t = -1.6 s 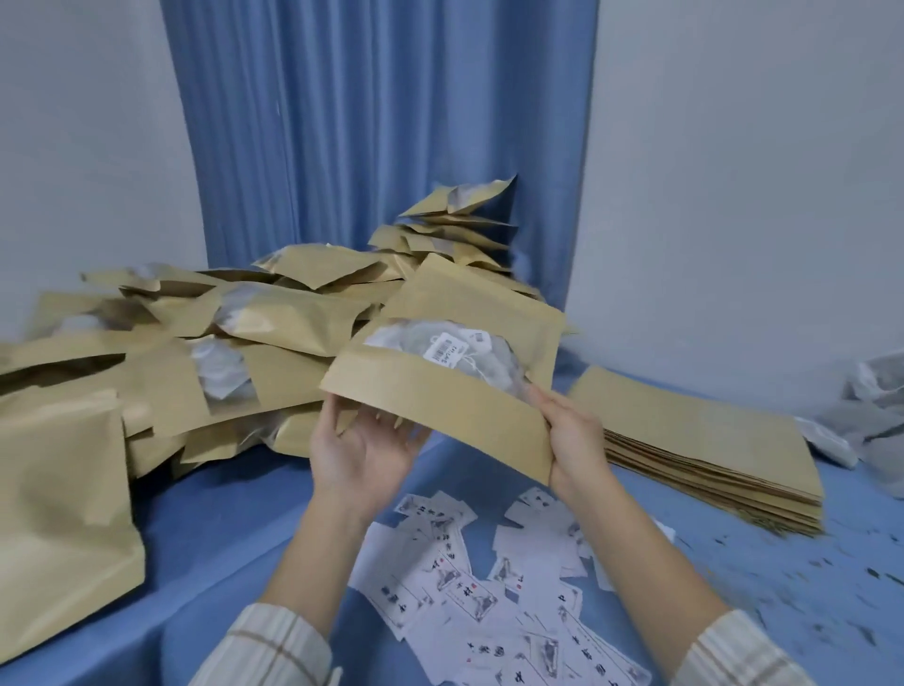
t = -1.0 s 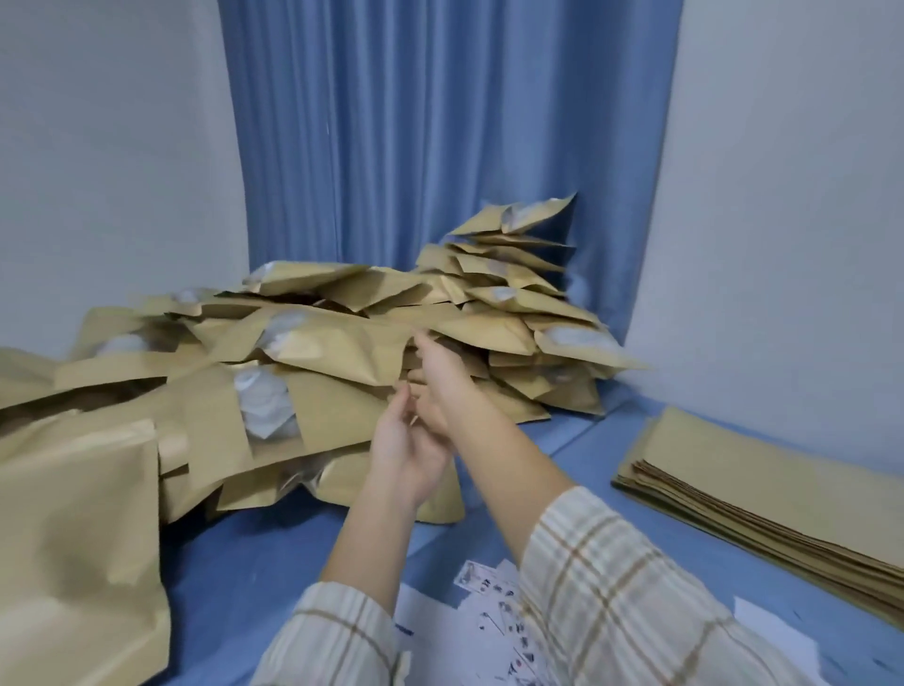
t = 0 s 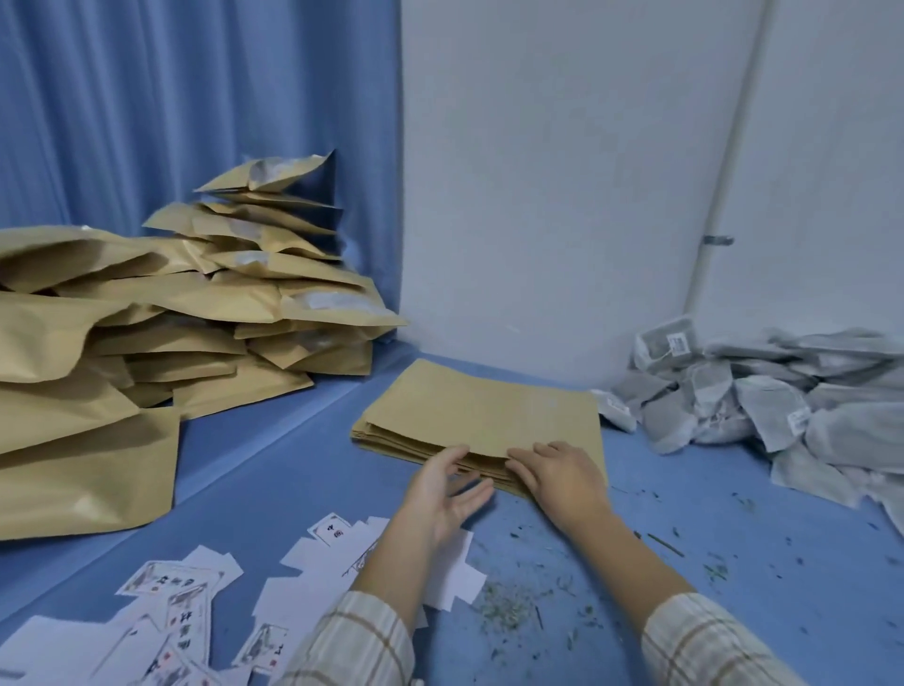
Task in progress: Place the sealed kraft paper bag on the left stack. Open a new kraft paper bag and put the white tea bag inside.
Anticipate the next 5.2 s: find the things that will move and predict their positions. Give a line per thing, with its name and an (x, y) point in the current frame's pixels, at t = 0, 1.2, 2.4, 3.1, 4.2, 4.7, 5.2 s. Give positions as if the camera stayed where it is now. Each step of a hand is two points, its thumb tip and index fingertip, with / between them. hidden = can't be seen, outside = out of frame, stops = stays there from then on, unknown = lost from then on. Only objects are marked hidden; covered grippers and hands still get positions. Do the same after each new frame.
kraft paper bag with window: (487, 413) (394, 489) (391, 502) (385, 510) (401, 431) (496, 466) (585, 459)
left hand: (476, 450)/(467, 463) (336, 554)/(407, 481) (482, 484)/(484, 530) (508, 497)/(492, 515) (534, 536)/(531, 552) (688, 512)/(660, 432) (800, 526)/(809, 439)
right hand: (512, 467)/(519, 460) (509, 508)/(497, 507) (508, 525)/(503, 524) (528, 514)/(529, 534) (507, 510)/(505, 522) unknown

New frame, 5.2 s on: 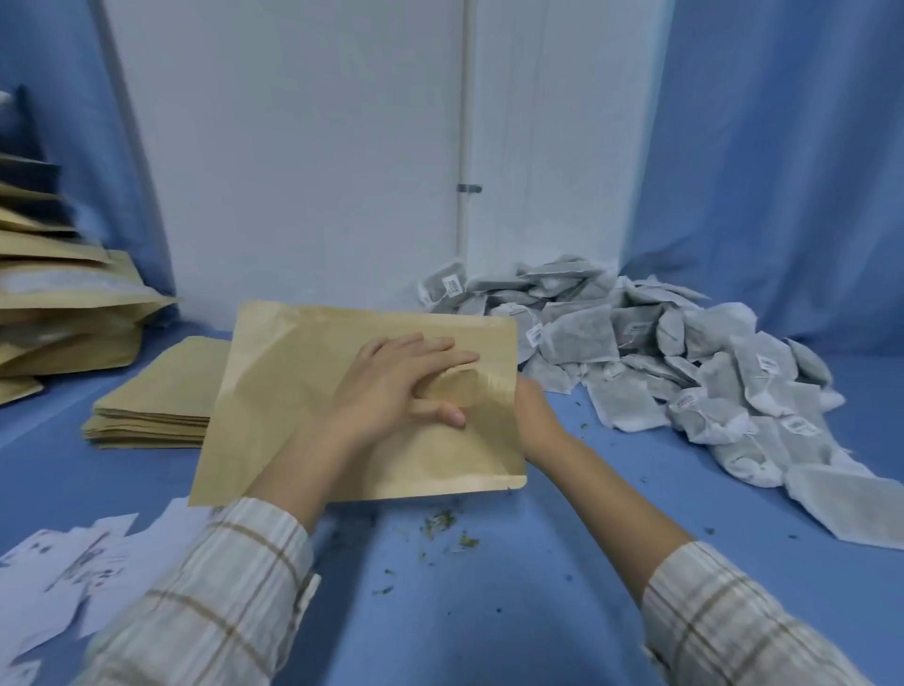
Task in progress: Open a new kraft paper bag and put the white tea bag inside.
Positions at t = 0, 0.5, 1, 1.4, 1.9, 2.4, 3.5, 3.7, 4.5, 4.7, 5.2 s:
kraft paper bag with window: (360, 403) (440, 422) (443, 424) (492, 420) (487, 418) (505, 423) (522, 432) (519, 432) (582, 452) (614, 461) (613, 467)
white tea bag: (626, 400) (623, 394) (600, 401) hidden hidden hidden hidden hidden hidden hidden hidden
white tea bag: (710, 417) (710, 417) (710, 417) (710, 417) (664, 409) (651, 430) hidden hidden hidden hidden hidden
white tea bag: (751, 454) (751, 454) (751, 454) (751, 454) (751, 454) (751, 454) (679, 405) (673, 406) hidden hidden hidden
left hand: (471, 414)/(481, 344) (539, 423)/(539, 372) (540, 423)/(541, 366) (586, 434)/(594, 377) (587, 433)/(590, 376) (603, 436)/(607, 380) (619, 444)/(621, 384) (613, 437)/(614, 378) (685, 470)/(690, 411) (727, 479)/(727, 416) (730, 463)/(721, 403)
right hand: (477, 386)/(468, 381) (612, 413)/(631, 401) (633, 412)/(625, 394) (587, 409)/(582, 410) (687, 421)/(700, 394) (620, 417)/(612, 412) (690, 435)/(683, 403) (700, 442)/(685, 409) (665, 435)/(673, 436) (751, 470)/(745, 478) (837, 441)/(837, 412)

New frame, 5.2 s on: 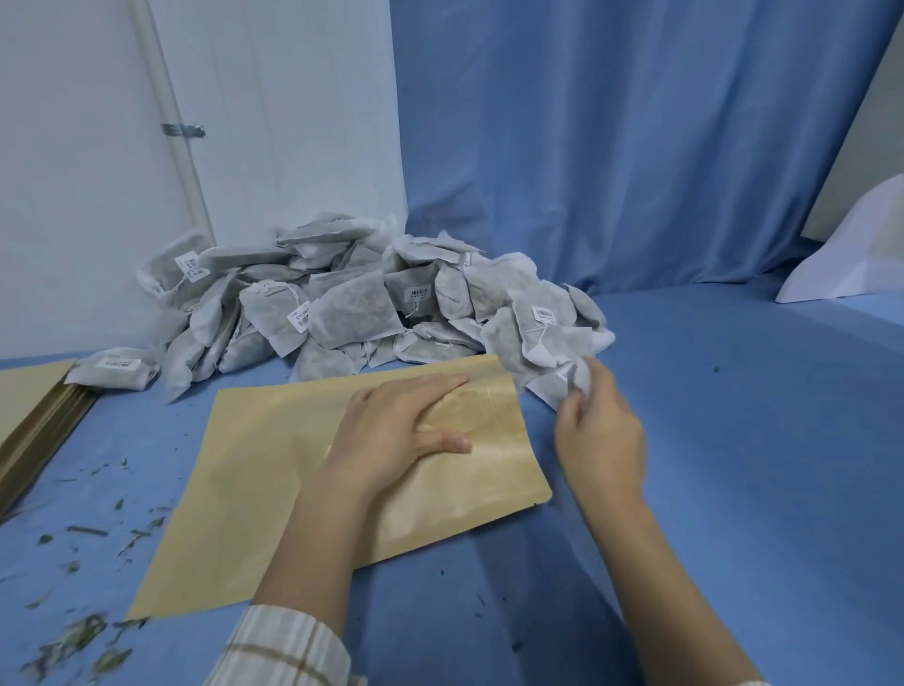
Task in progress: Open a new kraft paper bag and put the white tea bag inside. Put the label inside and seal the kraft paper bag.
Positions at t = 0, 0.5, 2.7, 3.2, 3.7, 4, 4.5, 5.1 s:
kraft paper bag with window: (350, 478) (358, 456) outside hidden hidden hidden hidden hidden
left hand: (477, 442)/(472, 371) (480, 443)/(483, 374) (37, 574)/(124, 381) unknown
right hand: (582, 390)/(583, 358) (489, 422)/(478, 419) unknown

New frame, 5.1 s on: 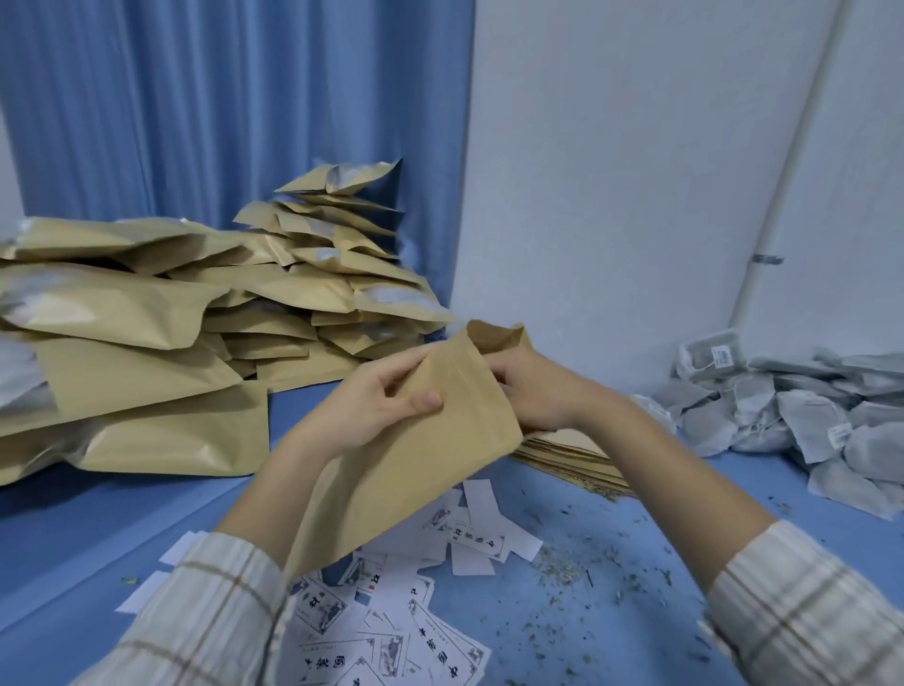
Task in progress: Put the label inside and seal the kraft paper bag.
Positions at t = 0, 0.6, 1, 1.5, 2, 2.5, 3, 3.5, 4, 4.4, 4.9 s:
kraft paper bag with window: (403, 446) (500, 343) (544, 349) (542, 381) (492, 404) (499, 447) (505, 433) (506, 433) (519, 435) (547, 428) (527, 442)
left hand: (457, 395)/(459, 344) (511, 259)/(518, 257) (491, 222)/(516, 231) (465, 230)/(486, 242) (424, 245)/(431, 259) (427, 281)/(426, 297) (426, 276)/(433, 284) (421, 274)/(417, 292) (442, 267)/(426, 303) (439, 259)/(431, 270) (426, 267)/(407, 314)
right hand: (459, 408)/(442, 398) (502, 260)/(524, 264) (539, 268)/(554, 284) (526, 250)/(543, 276) (579, 292)/(611, 292) (520, 309)/(506, 271) (501, 323)/(522, 315) (490, 303)/(512, 302) (455, 283)/(481, 289) (458, 291)/(498, 296) (455, 296)/(495, 291)

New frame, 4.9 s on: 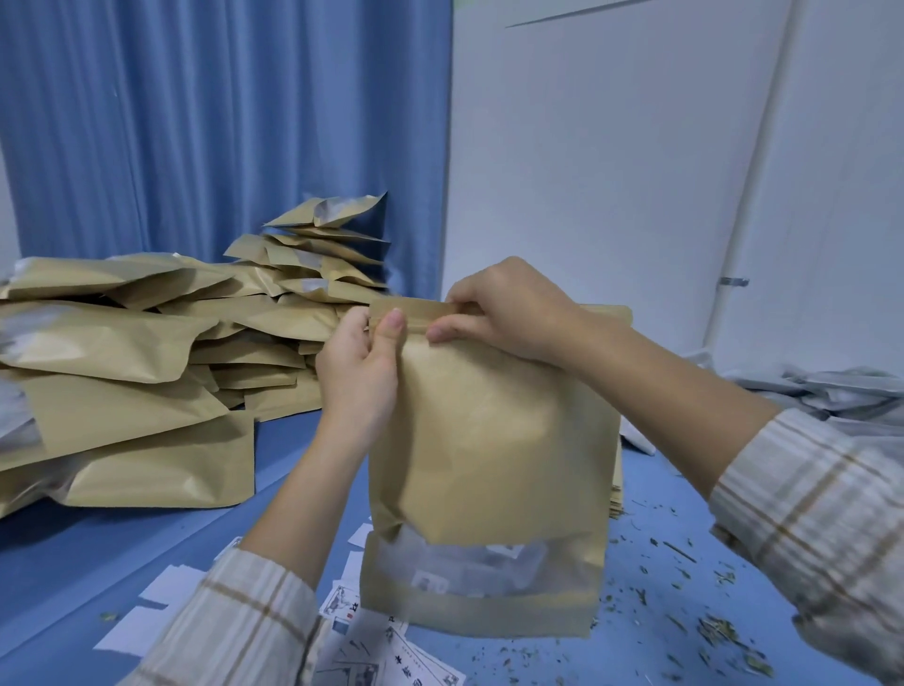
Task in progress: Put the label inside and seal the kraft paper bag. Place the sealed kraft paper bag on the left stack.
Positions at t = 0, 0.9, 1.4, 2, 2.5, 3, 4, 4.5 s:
kraft paper bag with window: (492, 467) (479, 462) (490, 467) (482, 453) (480, 461) (448, 459) (185, 205) (183, 281)
left hand: (393, 304)/(376, 348) (376, 299)/(370, 343) (400, 302)/(387, 343) (387, 300)/(386, 341) (390, 306)/(383, 345) (416, 481)/(408, 481) (188, 364)/(238, 372) (329, 403)/(350, 406)
right hand: (420, 330)/(460, 323) (510, 269)/(572, 314) (451, 283)/(510, 330) (458, 268)/(508, 318) (540, 269)/(579, 329) (515, 481)/(505, 456) (188, 207)/(196, 256) (324, 361)/(321, 370)

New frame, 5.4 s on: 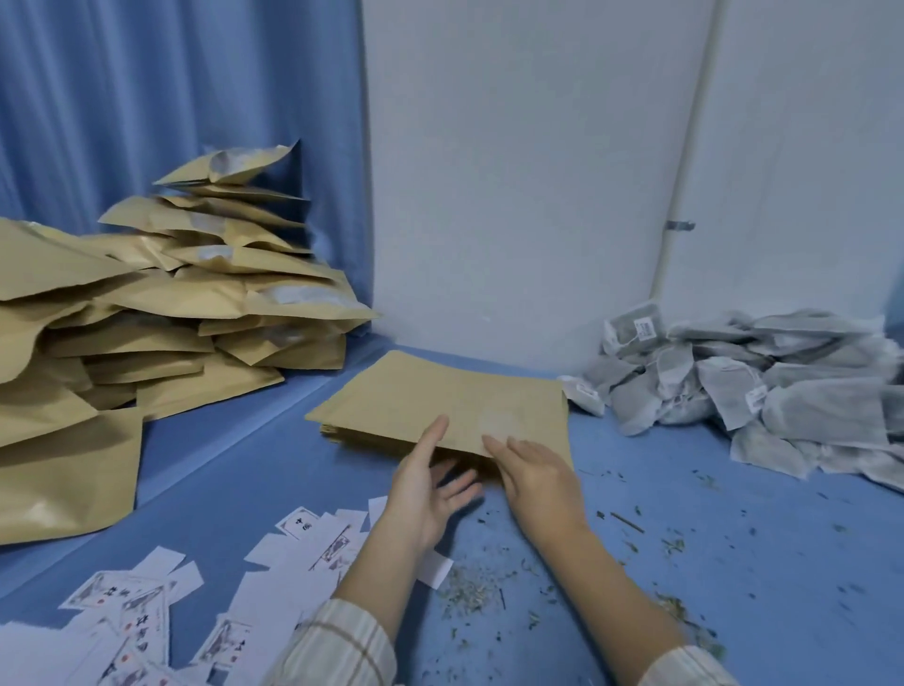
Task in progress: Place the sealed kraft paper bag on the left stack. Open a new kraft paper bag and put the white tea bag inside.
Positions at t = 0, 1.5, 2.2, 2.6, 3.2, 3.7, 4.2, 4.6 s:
kraft paper bag with window: (445, 407) (412, 508) (403, 509) (408, 491) (443, 487) (473, 483) (539, 412) (515, 424)
left hand: (453, 423)/(451, 437) (513, 470)/(510, 462) (485, 476)/(488, 494) (453, 476)/(458, 481) unknown
right hand: (505, 474)/(492, 444) (497, 477)/(493, 475) (504, 474)/(492, 490) (522, 481)/(520, 492) unknown

